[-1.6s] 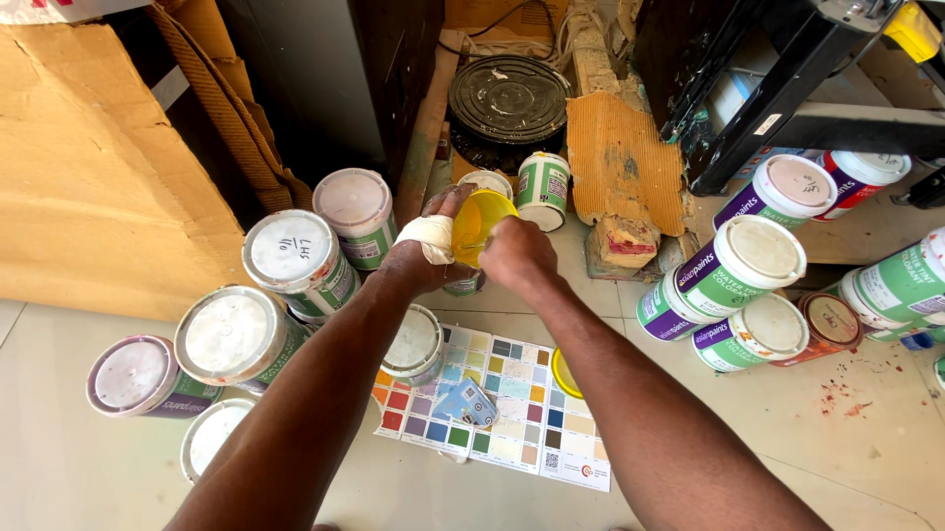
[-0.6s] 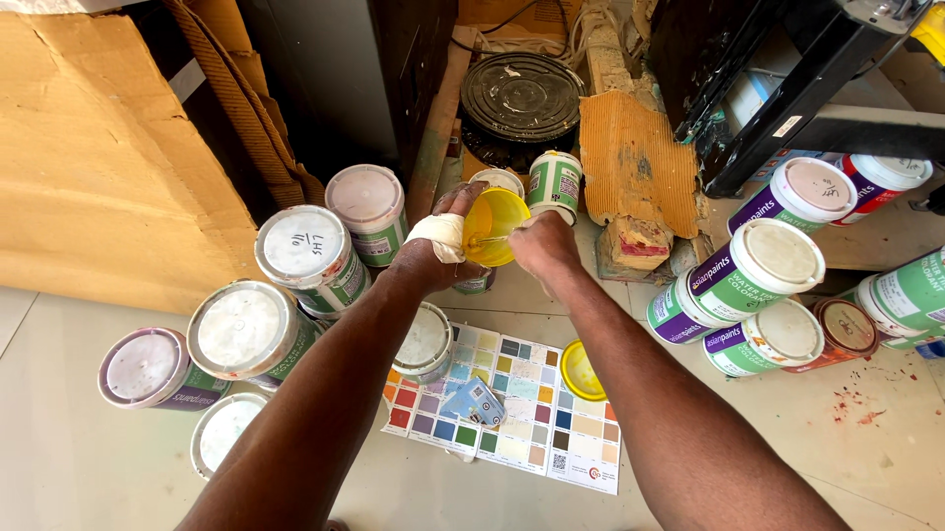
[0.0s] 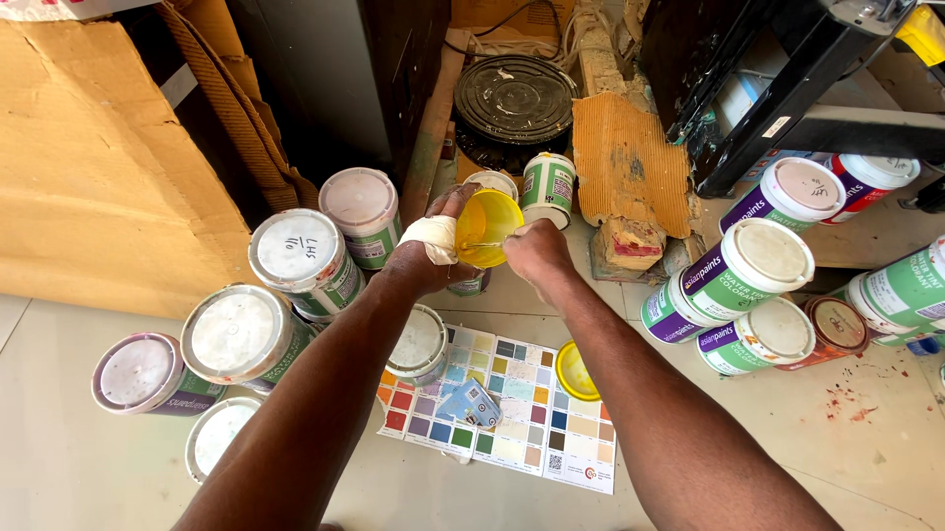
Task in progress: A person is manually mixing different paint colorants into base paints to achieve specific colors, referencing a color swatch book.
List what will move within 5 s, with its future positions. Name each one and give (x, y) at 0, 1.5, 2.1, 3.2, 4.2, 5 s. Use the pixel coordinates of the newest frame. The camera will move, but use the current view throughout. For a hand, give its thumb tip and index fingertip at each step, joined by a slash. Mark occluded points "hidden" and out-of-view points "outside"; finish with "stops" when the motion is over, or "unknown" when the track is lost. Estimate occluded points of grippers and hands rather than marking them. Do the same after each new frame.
right hand: (508, 241)/(507, 240) (492, 257)/(492, 255) (504, 238)/(509, 238) (492, 261)/(499, 260) (499, 246)/(510, 243) (508, 239)/(509, 234)

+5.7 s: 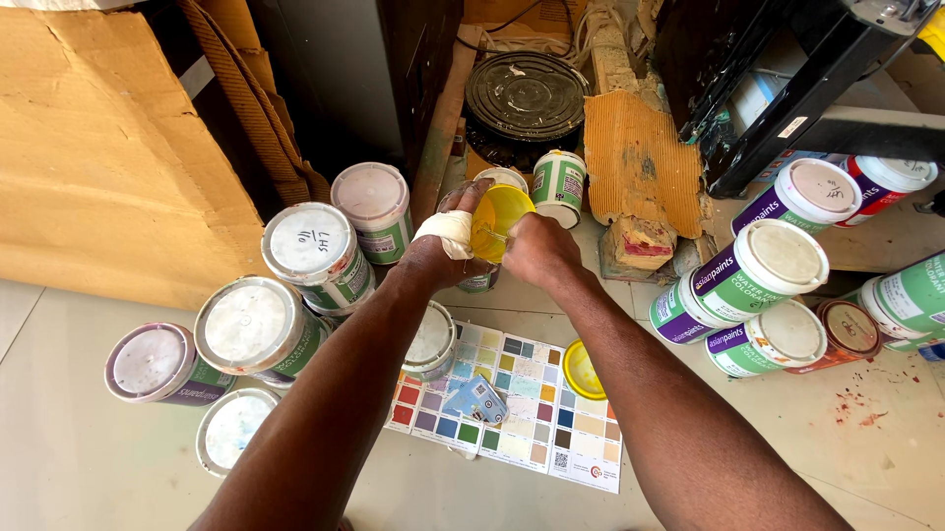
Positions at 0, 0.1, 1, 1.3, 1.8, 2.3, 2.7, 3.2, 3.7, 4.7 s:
right hand: (506, 244)/(512, 239) (511, 242)/(515, 238) (513, 243)/(519, 236) (517, 250)/(520, 240) (520, 232)/(527, 227) (513, 245)/(521, 238) (514, 252)/(522, 244) (513, 255)/(522, 245) (514, 241)/(526, 228) (512, 244)/(522, 241)

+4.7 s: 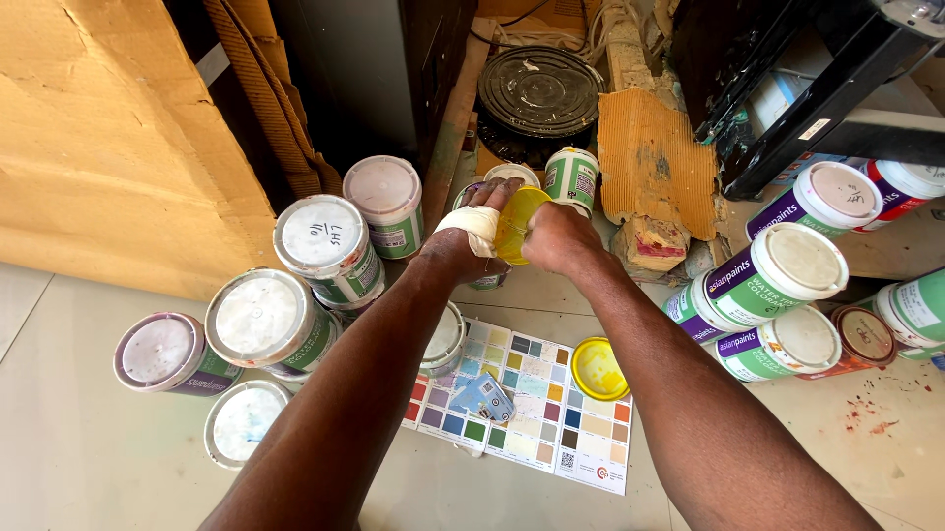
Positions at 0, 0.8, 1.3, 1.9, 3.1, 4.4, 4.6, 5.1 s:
thin metal stirring rod: (526, 229) (526, 218) (522, 229) (519, 207) (524, 212) (512, 225) (512, 226) (523, 216)
right hand: (524, 241)/(534, 238) (534, 221)/(544, 222) (529, 233)/(529, 229) (521, 216)/(528, 219) (527, 221)/(533, 221) (508, 238)/(515, 231) (506, 242)/(515, 237) (529, 226)/(530, 222)

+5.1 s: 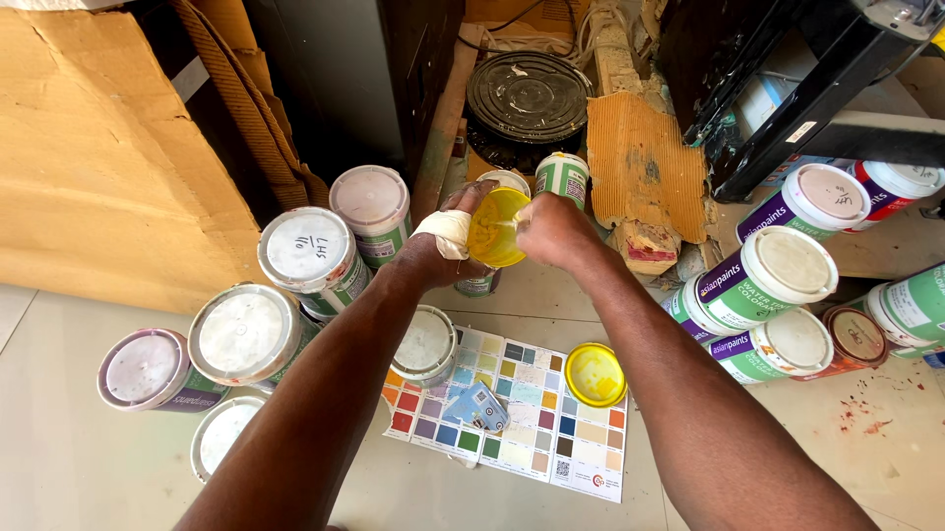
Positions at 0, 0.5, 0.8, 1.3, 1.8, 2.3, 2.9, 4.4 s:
thin metal stirring rod: (511, 224) (512, 237) (507, 226) (510, 239) (505, 243) (514, 233) (517, 236) (498, 243)
right hand: (517, 234)/(518, 230) (511, 246)/(514, 240) (508, 233)/(513, 229) (514, 245)/(516, 237) (509, 246)/(505, 240) (524, 238)/(519, 233) (531, 237)/(531, 228) (496, 253)/(511, 241)

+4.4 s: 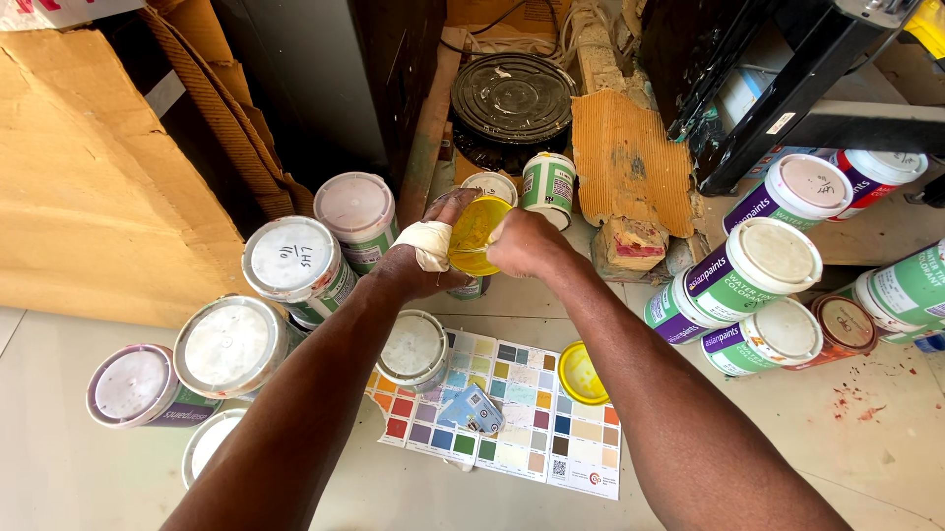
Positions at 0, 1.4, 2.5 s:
thin metal stirring rod: (486, 245) (502, 231) (492, 242)
right hand: (483, 255)/(499, 242) (507, 234)/(517, 232) (496, 251)/(505, 246)

